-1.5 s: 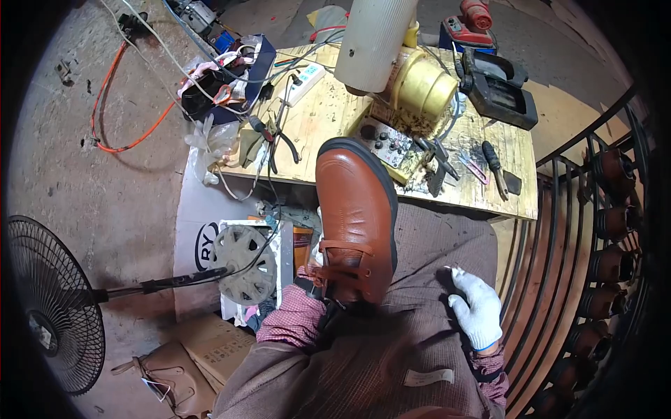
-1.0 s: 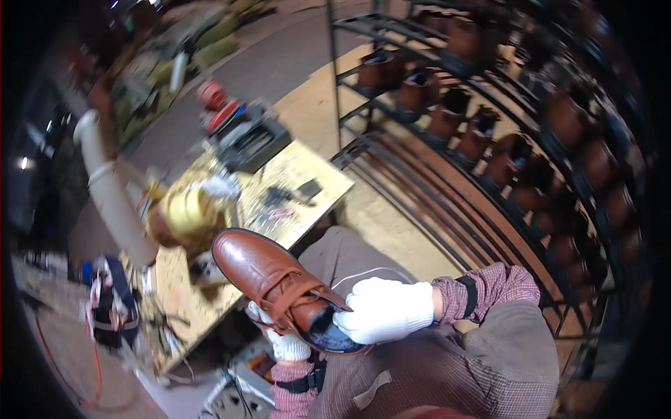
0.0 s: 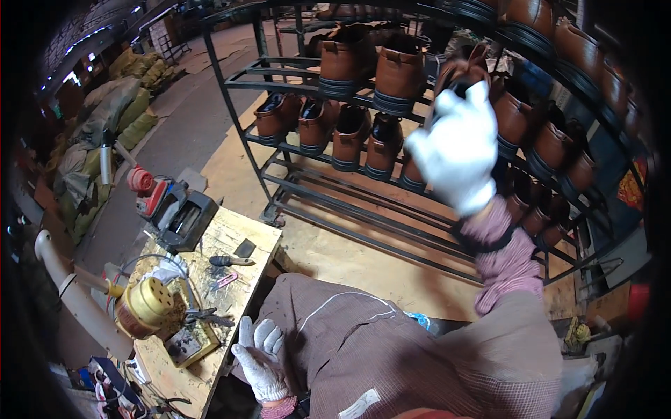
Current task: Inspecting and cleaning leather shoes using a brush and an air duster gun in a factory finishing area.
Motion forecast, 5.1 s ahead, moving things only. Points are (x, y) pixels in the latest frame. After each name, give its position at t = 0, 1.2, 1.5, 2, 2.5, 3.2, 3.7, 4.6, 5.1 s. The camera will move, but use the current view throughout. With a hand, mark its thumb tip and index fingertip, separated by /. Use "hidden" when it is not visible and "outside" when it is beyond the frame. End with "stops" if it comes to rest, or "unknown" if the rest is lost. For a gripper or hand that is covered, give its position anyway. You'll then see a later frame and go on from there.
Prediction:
brown leather shoe: (459, 86) (197, 369) (199, 385) (187, 368) (136, 367) (167, 390) (144, 384) (157, 392) (192, 406)
left hand: (228, 345)/(245, 320) (198, 386)/(195, 365) (198, 415)/(196, 380) (170, 394)/(172, 374) (119, 380)/(131, 397) (153, 412)/(167, 416) (134, 403)/(142, 403) (145, 411)/outside outside/(180, 416)
right hand: (428, 141)/(443, 140) (328, 334)/(309, 323) (319, 337)/(299, 328) (330, 331)/(313, 322) (313, 328)/(294, 320) (292, 353)/(295, 351) (331, 320)/(318, 317) (319, 325)/(314, 323) (317, 333)/(308, 331)

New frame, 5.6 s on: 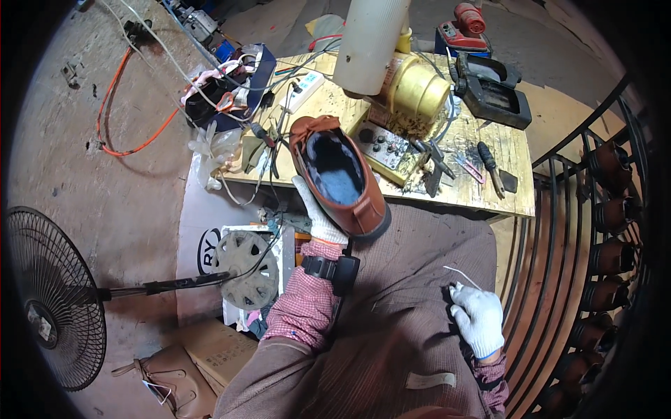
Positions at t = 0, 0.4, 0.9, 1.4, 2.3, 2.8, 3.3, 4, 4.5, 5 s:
brown leather shoe: (338, 178) (316, 155) (359, 219) (346, 223) (344, 217) (333, 220) (418, 260) hidden hidden hidden
brown leather shoe: hidden hidden hidden hidden hidden hidden hidden hidden (570, 399) (356, 213)
small black-bristled brush: (491, 168) (491, 168) (491, 168) (491, 168) (473, 175) (476, 168) (488, 169) stops
left hand: (303, 180)/(329, 160) (273, 168)/(302, 148) (310, 215)/(341, 194) (318, 222)/(346, 209) (300, 219)/(333, 200) (302, 219)/(331, 204) (346, 230)/(382, 215) (463, 243)/(479, 231) (428, 243)/(449, 238) (320, 218)/(356, 209)
right hand: (453, 309)/(454, 295) (451, 294)/(462, 262) (413, 234)/(398, 213) (412, 260)/(401, 229) (481, 210)/(490, 177) (481, 209)/(488, 189) (429, 361)/(434, 310) unknown

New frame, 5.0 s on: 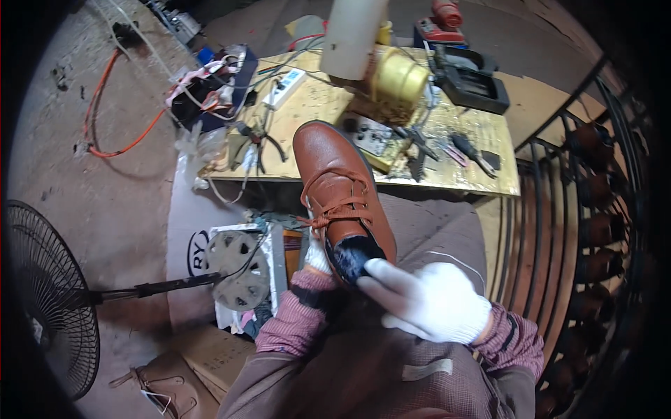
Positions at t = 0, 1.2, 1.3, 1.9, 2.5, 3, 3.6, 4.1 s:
brown leather shoe: (342, 201) (338, 167) (337, 164) (291, 95) (282, 149) (288, 133) (295, 136) (350, 230)
left hand: (305, 213)/(340, 202) (300, 166)/(316, 156) (299, 163)/(311, 153) (273, 85)/(242, 109) (254, 153)/(236, 161) (257, 134)/(256, 140) (284, 136)/(255, 152) (306, 223)/(360, 212)
right hand: (394, 316)/(381, 278) (450, 286)/(457, 259) (451, 286)/(458, 259) (443, 254)/(444, 221) (417, 275)/(416, 273) (467, 286)/(469, 274) (412, 217)/(392, 190) (399, 193)/(402, 127)

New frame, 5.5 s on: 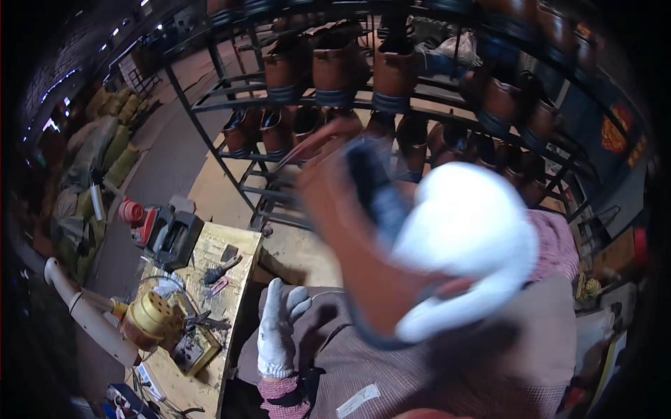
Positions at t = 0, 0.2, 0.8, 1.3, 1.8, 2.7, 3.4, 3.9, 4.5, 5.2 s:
brown leather shoe: (362, 230) (477, 106) (468, 87) (468, 87) hidden hidden hidden hidden hidden hidden
brown leather shoe: (501, 104) (506, 97) (511, 90) (212, 348) (209, 374) (194, 378) (143, 377) (169, 387) (162, 386) (244, 413)
left hand: (262, 323)/(277, 283) (259, 305)/(274, 282) (247, 319)/(262, 298) (239, 389)/(242, 365) (215, 405)/(212, 384) (185, 405)/(187, 379) (129, 386)/(144, 407) (168, 402)/(182, 411) (151, 407)/(157, 401) outside/(240, 397)
right hand: (419, 323)/(408, 275) (485, 116)/(501, 106) (500, 115)/(515, 116) (308, 372)/(291, 351) (270, 309)/(260, 297) (287, 313)/(277, 305) (283, 312)/(270, 307) (227, 375)/(217, 380) (315, 309)/(306, 308) (272, 346)/(242, 350)

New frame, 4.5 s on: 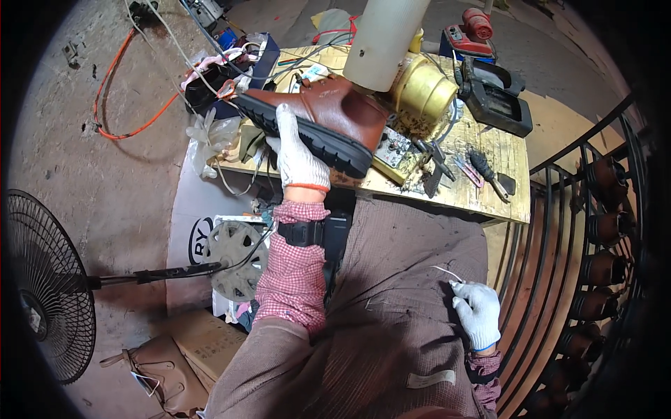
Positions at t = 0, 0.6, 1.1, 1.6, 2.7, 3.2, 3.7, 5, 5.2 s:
brown leather shoe: (318, 120) (322, 236) (344, 207) hidden hidden hidden hidden (308, 219) (357, 224)
air duster gun with blue hose: (437, 163) (437, 163) (437, 163) (437, 163) (456, 230) (413, 285) (410, 302) (449, 158) (449, 158)
left hand: (277, 111)/(286, 111) (306, 232)/(335, 218) (350, 185)/(381, 192) unknown
right hand: (457, 300)/(458, 290) (428, 277)/(423, 246) (453, 304)/(460, 285) (442, 212)/(460, 179) (427, 241)/(430, 233) (404, 287)/(412, 283) (394, 311)/(408, 304) (446, 201)/(457, 175) (428, 319)/(433, 279)

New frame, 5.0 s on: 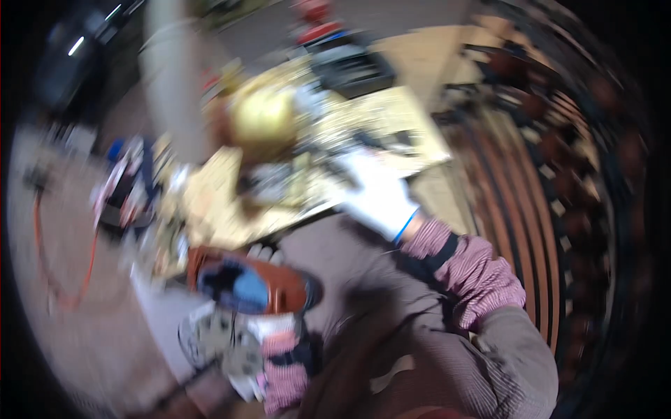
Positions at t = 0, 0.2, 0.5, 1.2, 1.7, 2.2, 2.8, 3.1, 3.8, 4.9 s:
brown leather shoe: (252, 283) (274, 275) (576, 326) hidden hidden hidden hidden hidden hidden hidden
brown leather shoe: hidden hidden hidden hidden (517, 311) (277, 272) (231, 224) (252, 247) (197, 203) (195, 241)
left hand: (242, 282)/(249, 261) (277, 243)/(297, 225) (472, 293)/(493, 258) (440, 249)/(454, 227) (344, 249)/(375, 226) (270, 275)/(289, 251) (214, 238)/(231, 206) (209, 270)/(240, 225) (179, 213)/(159, 227) (167, 267)/(175, 250)
right hand: (345, 200)/(341, 170) (387, 321)/(357, 292) (519, 418)/(554, 390) unknown

